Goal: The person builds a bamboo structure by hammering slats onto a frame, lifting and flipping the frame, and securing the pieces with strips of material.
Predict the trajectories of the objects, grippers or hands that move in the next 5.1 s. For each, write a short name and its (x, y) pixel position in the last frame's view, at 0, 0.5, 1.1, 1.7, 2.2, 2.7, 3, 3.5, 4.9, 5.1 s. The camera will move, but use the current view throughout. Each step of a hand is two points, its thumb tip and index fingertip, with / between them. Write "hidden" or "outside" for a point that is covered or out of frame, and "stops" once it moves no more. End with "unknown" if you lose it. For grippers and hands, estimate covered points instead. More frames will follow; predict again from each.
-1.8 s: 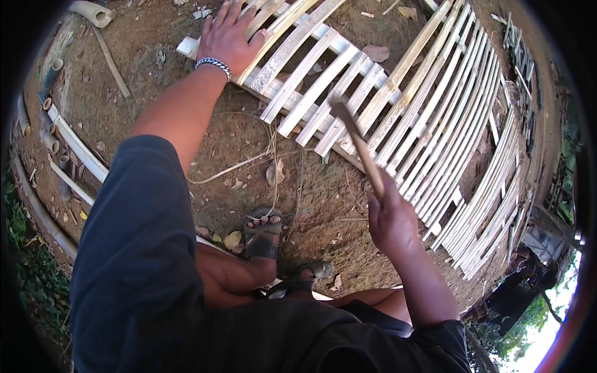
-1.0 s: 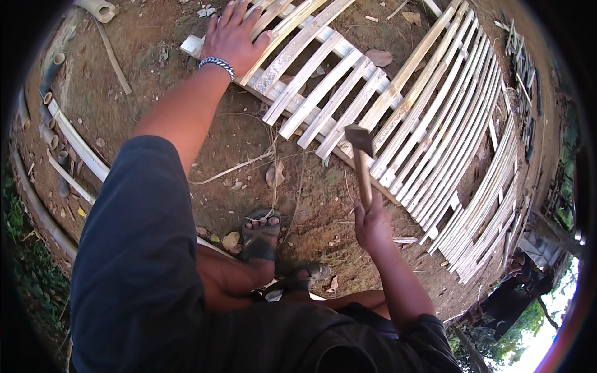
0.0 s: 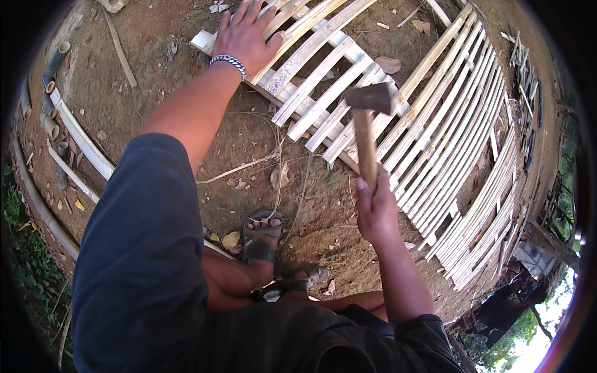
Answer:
wooden-handled hatchet: (366, 140) (379, 154) (363, 146) (346, 136) (321, 135) (340, 146) (349, 140) (333, 122) (355, 168) (304, 131)
right hand: (360, 183)/(369, 171) (354, 191)/(376, 171) (358, 195)/(370, 166) (348, 180)/(359, 163) (345, 177)/(349, 151) (352, 184)/(360, 164) (353, 181)/(361, 164) (338, 165)/(350, 155) (316, 198)/(326, 187) (275, 162)/(284, 159)

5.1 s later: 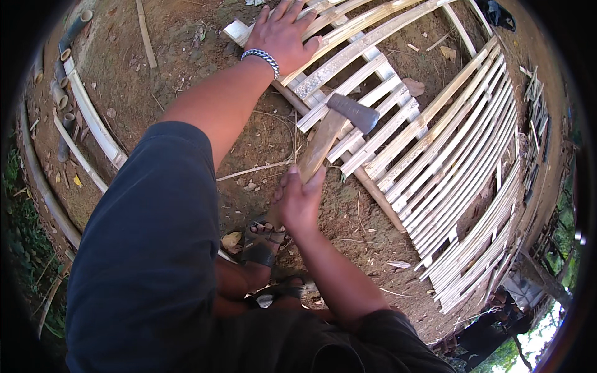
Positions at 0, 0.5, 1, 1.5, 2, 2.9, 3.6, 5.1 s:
wooden-handled hatchet: (324, 140) (348, 165) (310, 152) (344, 134) (357, 107) (376, 139) (431, 212) (388, 286)
left hand: (317, 38)/(311, 10) (315, 38)/(309, 8) (318, 37)/(312, 8) (319, 39)/(313, 11) (311, 37)/(305, 9) (312, 36)/(309, 9) (311, 36)/(308, 9) outside
right hand: (291, 167)/(300, 164) (303, 180)/(313, 176) (349, 194)/(332, 153) (383, 166)/(375, 140) (376, 158)/(383, 130) (353, 180)/(363, 171) (386, 224)/(396, 219) (431, 227)/(428, 232)

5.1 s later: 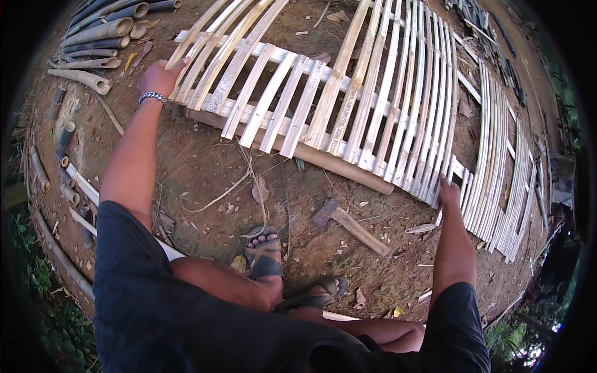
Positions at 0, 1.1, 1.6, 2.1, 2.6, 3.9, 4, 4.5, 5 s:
wooden-handled hatchet: (349, 225) (349, 225) (349, 225) (349, 225) hidden hidden hidden hidden (375, 203)
bamboo slat frame with opening: (338, 73) (322, 113) (323, 110) (323, 113) (325, 107) (334, 109) (322, 113) (321, 118) (328, 111)
left hand: (187, 61)/(165, 68) (167, 141)/(155, 148) (167, 94)/(145, 85) (202, 83)/(177, 86) (195, 91)/(174, 102) (250, 152)/(237, 106) (256, 180)/(249, 130) (250, 174)/(230, 118) (262, 168)/(228, 117)
right hand: (440, 175)/(442, 184) (434, 212)/(440, 216) (435, 212)/(441, 215) (438, 216)/(443, 221) (439, 219)/(444, 223) (447, 223)/(456, 224) (449, 224)/(459, 227) (378, 250)/(399, 245) (378, 264)/(390, 252)

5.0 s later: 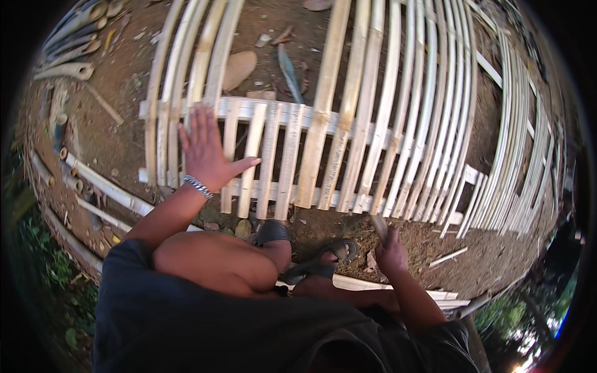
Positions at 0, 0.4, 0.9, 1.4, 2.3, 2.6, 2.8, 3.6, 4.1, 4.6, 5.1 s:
wooden-handled hatchet: (380, 227) (394, 257) (340, 122) (341, 123) (322, 124) (346, 126) (343, 141) (279, 134) (350, 149) (297, 138) (333, 145)
bamboo slat frame with opening: (325, 89) (329, 77) (330, 67) (331, 57) hidden hidden hidden (322, 59) stops
right hand: (379, 243)/(391, 230) (410, 278)/(415, 263) (366, 165)/(373, 142) (368, 163)/(376, 149) (379, 166)/(376, 146) (382, 170)/(388, 152) (376, 176)/(382, 161) (338, 166)/(335, 140) (347, 190)/(355, 175) (322, 187)/(335, 173) (324, 190)/(339, 174)

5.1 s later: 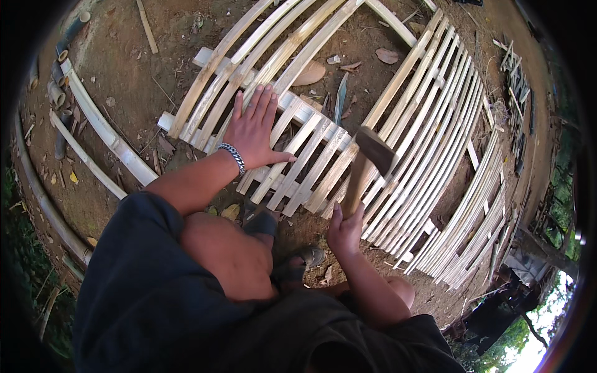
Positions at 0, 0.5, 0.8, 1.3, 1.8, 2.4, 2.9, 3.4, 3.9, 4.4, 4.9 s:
wooden-handled hatchet: (360, 173) (348, 145) (334, 139) (313, 122) (331, 137) (338, 139) (352, 151) (351, 165) (340, 169) (355, 171) (321, 159)
right hand: (332, 204)/(345, 195) (341, 191)/(351, 181) (345, 186)/(353, 171) (371, 176)/(362, 150) (387, 179)/(370, 151) (371, 181)/(367, 161) (346, 193)/(355, 182) (333, 207)/(338, 203) (319, 209)/(321, 205) (309, 202)/(315, 196) (302, 202)/(308, 195)

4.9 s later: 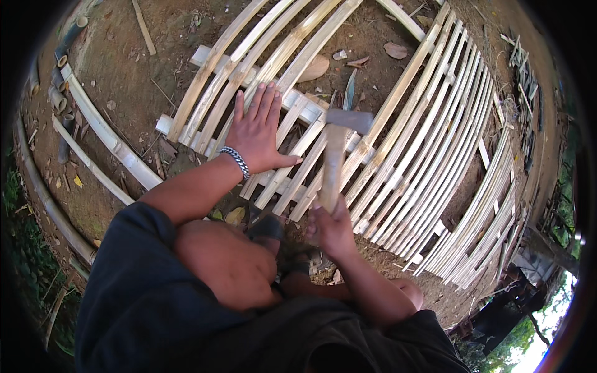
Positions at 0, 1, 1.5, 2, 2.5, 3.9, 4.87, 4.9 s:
wooden-handled hatchet: (335, 159) (355, 169) (326, 159) (365, 174) (336, 141) (340, 121) stops
right hand: (315, 204)/(321, 195) (315, 205)/(322, 201) (304, 206)/(312, 196) (312, 205)/(321, 196) (338, 193)/(347, 172) (366, 171)/(367, 147) (347, 172)/(357, 152) (346, 171)/(357, 150)

